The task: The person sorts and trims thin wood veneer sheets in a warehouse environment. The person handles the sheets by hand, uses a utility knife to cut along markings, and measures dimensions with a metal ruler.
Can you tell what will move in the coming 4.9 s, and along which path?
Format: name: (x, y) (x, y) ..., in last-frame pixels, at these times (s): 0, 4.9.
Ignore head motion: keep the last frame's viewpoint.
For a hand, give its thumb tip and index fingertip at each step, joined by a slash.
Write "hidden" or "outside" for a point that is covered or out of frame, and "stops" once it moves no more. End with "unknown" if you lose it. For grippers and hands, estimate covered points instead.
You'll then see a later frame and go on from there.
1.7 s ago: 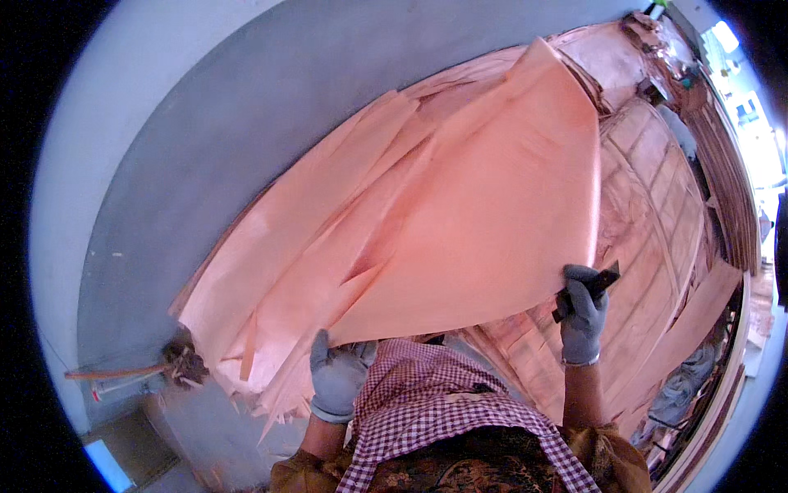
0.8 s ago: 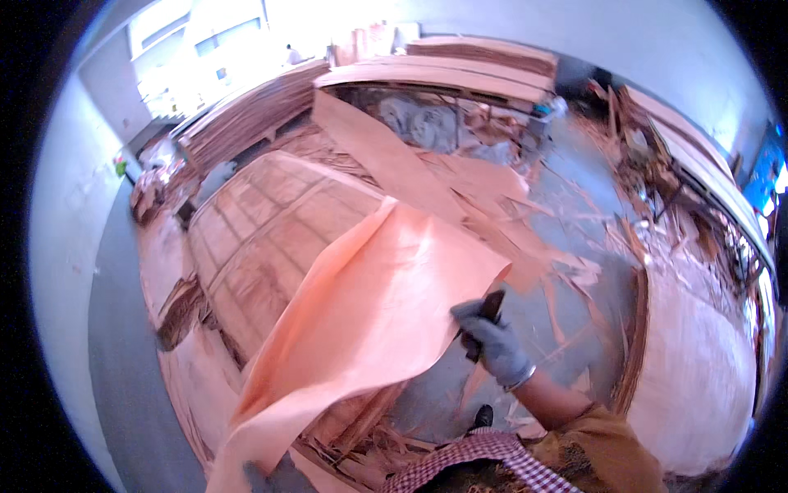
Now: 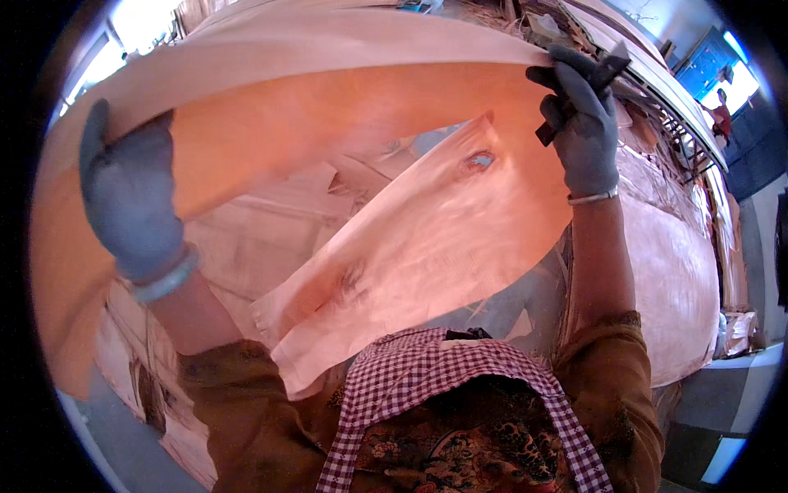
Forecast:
large knotted wood veneer sheet: (332, 105) outside
left hand: (85, 139)/(102, 97) outside
right hand: (564, 68)/(549, 48) outside

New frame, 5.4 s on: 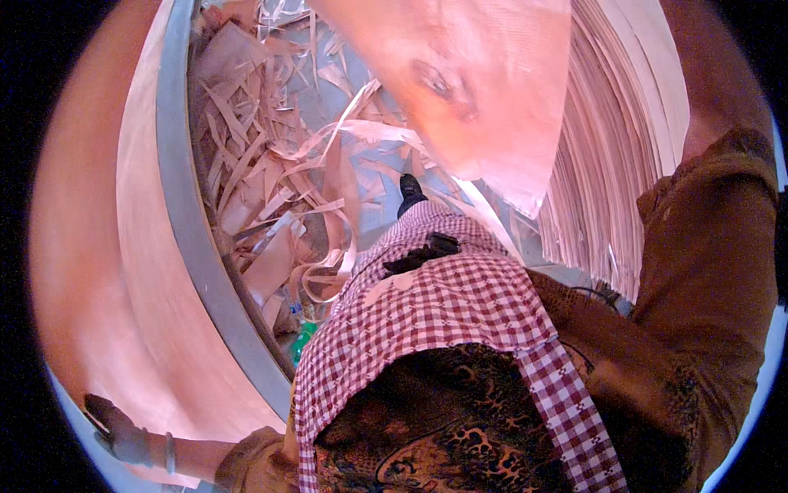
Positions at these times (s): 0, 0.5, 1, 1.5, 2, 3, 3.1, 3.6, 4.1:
large knotted wood veneer sheet: (456, 68) (378, 41) hidden hidden hidden (121, 54) (118, 58) hidden hidden
black utility knife: hidden hidden hidden outside hidden (338, 8) (336, 11) outside hidden
left hand: (97, 426)/(85, 404) (88, 374)/(83, 354) (128, 483)/(120, 465) (199, 487)/(197, 472) unknown

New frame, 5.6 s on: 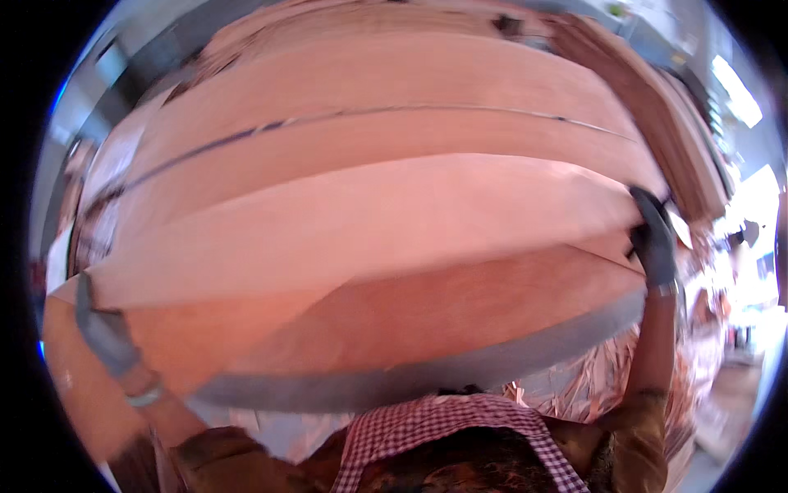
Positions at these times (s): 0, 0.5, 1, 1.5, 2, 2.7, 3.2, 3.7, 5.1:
large knotted wood veneer sheet: (357, 234) (449, 160) (379, 190) (413, 178) (420, 176) (418, 174) (414, 171) (393, 172) (303, 208)
black utility knife: (640, 237) (542, 195) (525, 194) (486, 180) (488, 179) (489, 180) (485, 179) (487, 188) (520, 183)
left hand: (129, 338)/(122, 306) (211, 292)/(224, 269) (207, 331)/(213, 320) (192, 318)/(204, 309) (205, 322)/(207, 310) (196, 331)/(210, 309) (214, 331)/(211, 309) (219, 317)/(222, 306) (204, 289)/(216, 291)
right hand: (637, 211)/(630, 192) (522, 205)/(535, 163) (507, 199)/(514, 186) (473, 194)/(484, 171) (476, 194)/(489, 169) (476, 194)/(490, 169) (474, 195)/(484, 167) (473, 196)/(483, 170) (511, 173)/(509, 158)

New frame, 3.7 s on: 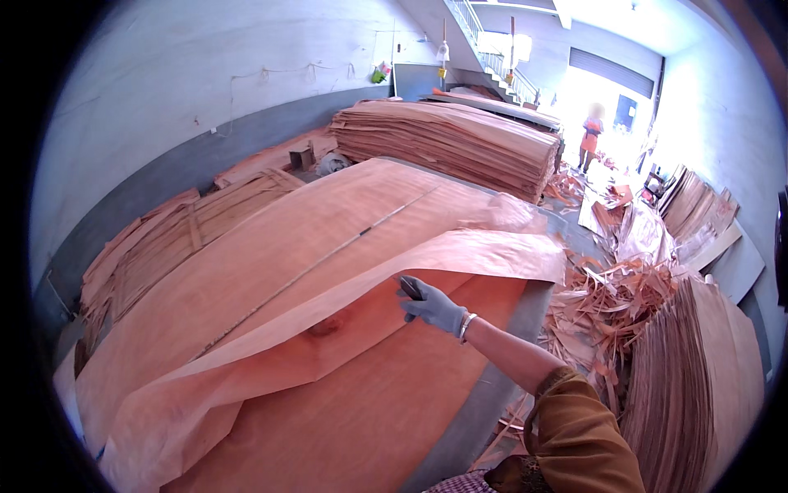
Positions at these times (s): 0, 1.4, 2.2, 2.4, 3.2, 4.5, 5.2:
large knotted wood veneer sheet: (320, 318) (254, 382) (315, 387) (329, 395) (370, 363) (418, 329) (342, 448)
black utility knife: (410, 292) (436, 271) (334, 254) (377, 350) (538, 328) (520, 320) (552, 331)
left hand: outside (196, 486)/(209, 484) outside unknown
right hand: (402, 306)/(398, 278) (424, 267)/(415, 256) (347, 264)/(330, 253) (370, 358)/(357, 350) (534, 317)/(530, 308) (514, 304)/(504, 306) (545, 309)/(533, 310)

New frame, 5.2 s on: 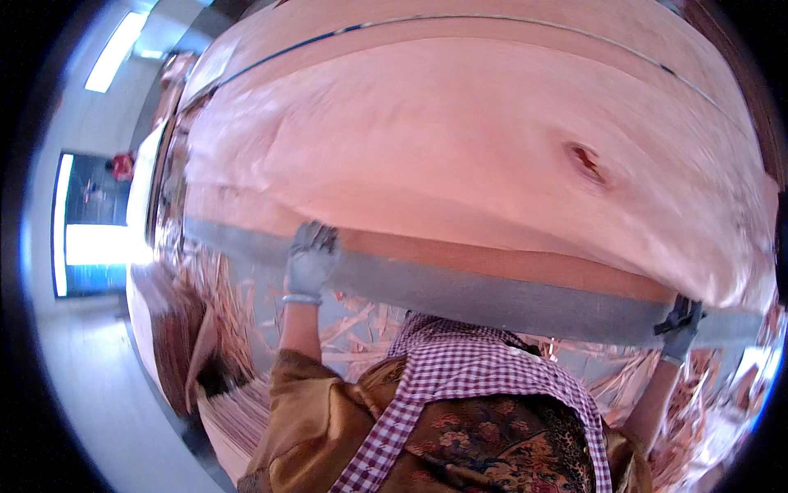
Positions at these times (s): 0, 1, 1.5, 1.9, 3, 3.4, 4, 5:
large knotted wood veneer sheet: (456, 154) (377, 159) (470, 159) (456, 171) (322, 229) (295, 239) (294, 209) (402, 139)
black utility knife: (677, 323) (661, 255) (627, 307) (603, 308) (582, 352) hidden hidden (259, 369)
left hand: (299, 235)/(312, 229) (272, 188)/(287, 175) (245, 217)/(253, 207) (225, 242)/(236, 233) (272, 279)/(275, 280) (281, 282)/(284, 283) (272, 342)/(276, 341) (259, 367)/(263, 365)
right hand: (699, 302)/(693, 288) (709, 277)/(702, 279) (632, 283)/(631, 288) (613, 288)/(618, 284) (590, 332)/(591, 320) (368, 274)/(362, 255) (378, 250)/(379, 231) (252, 339)/(255, 333)

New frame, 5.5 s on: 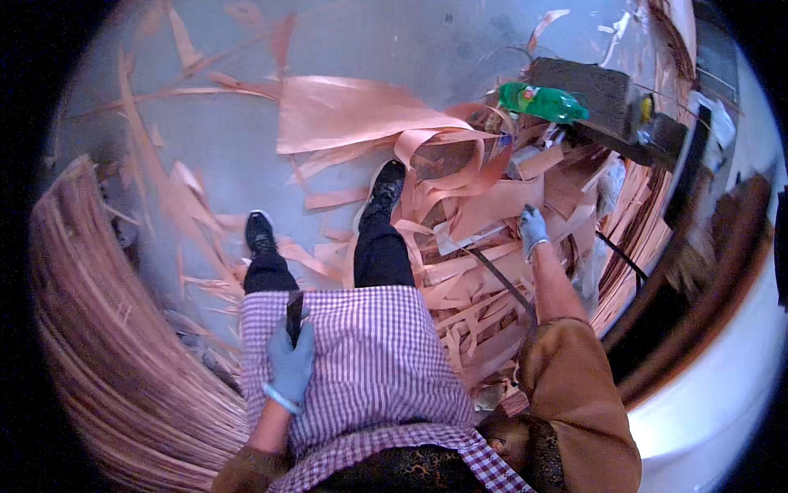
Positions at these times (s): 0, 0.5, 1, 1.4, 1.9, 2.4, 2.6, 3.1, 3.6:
black utility knife: (294, 317) (349, 283) (354, 275) (344, 292) (308, 386) (310, 446) (389, 438) (472, 438) (420, 439)
clear water bottle with blue label: (502, 143) (502, 143) (497, 142) (476, 192) (546, 441) (561, 487) outside outside outside
left hand: (306, 326)/(304, 316) (358, 288)/(358, 284) (360, 280)/(360, 273) (344, 304)/(345, 307) (331, 401)/(329, 391) (319, 455)/(321, 444) (378, 449)/(382, 440) (447, 453)/(448, 445) (405, 451)/(409, 444)
right hand: (520, 210)/(521, 202) (516, 170)/(519, 164) (490, 161)/(492, 160) (479, 204)/(474, 203) (518, 453)/(500, 423) (554, 477)/(547, 467) (518, 482)/(510, 476) outside (548, 486)/(539, 480)

